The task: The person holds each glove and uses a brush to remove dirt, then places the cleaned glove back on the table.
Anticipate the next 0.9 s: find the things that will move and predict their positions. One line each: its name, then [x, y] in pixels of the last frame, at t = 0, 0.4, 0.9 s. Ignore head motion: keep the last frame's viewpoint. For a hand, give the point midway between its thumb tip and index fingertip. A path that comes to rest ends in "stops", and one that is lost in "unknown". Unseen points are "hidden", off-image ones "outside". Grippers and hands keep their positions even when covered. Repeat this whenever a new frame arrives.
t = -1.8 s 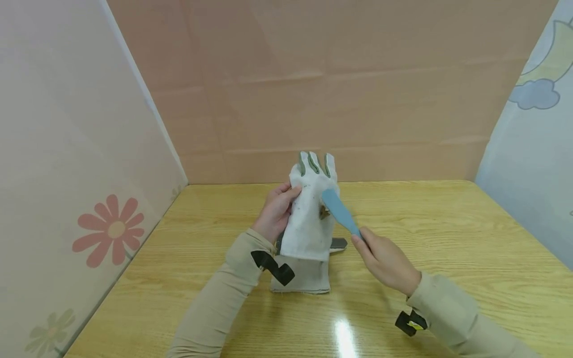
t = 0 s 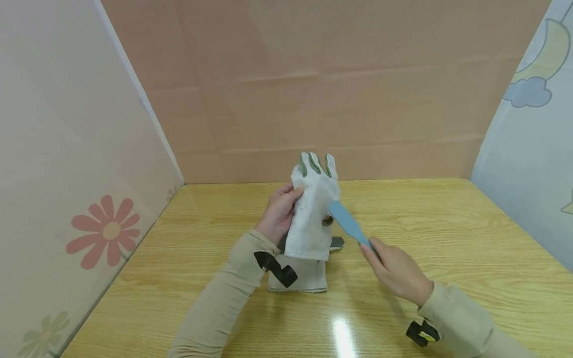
blue cleaning brush: hidden [355, 237] [365, 244]

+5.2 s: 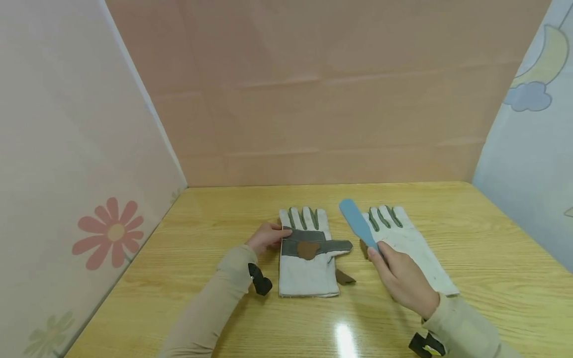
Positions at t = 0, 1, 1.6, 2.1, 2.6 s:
white work glove with gray palm patch: [307, 254] [304, 234] [312, 229] [311, 226] hidden
blue cleaning brush: [364, 232] [356, 234] [336, 219] [333, 222] hidden
left hand: [293, 234] [293, 207] [302, 198] [303, 196] unknown
right hand: [379, 261] [370, 262] [351, 248] [346, 248] unknown

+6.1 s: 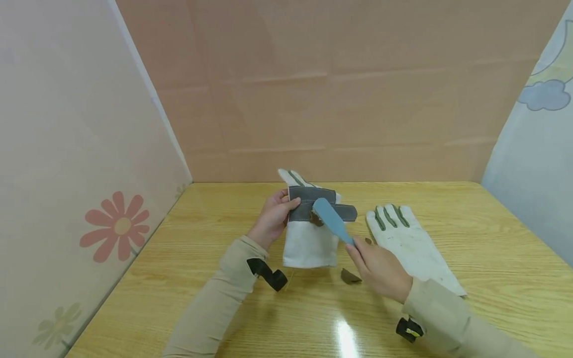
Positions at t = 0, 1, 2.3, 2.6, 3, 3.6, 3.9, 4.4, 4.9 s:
blue cleaning brush: [338, 227] [337, 227] [337, 217] [328, 221] [335, 229] [335, 216] [337, 225] [343, 215] [338, 226]

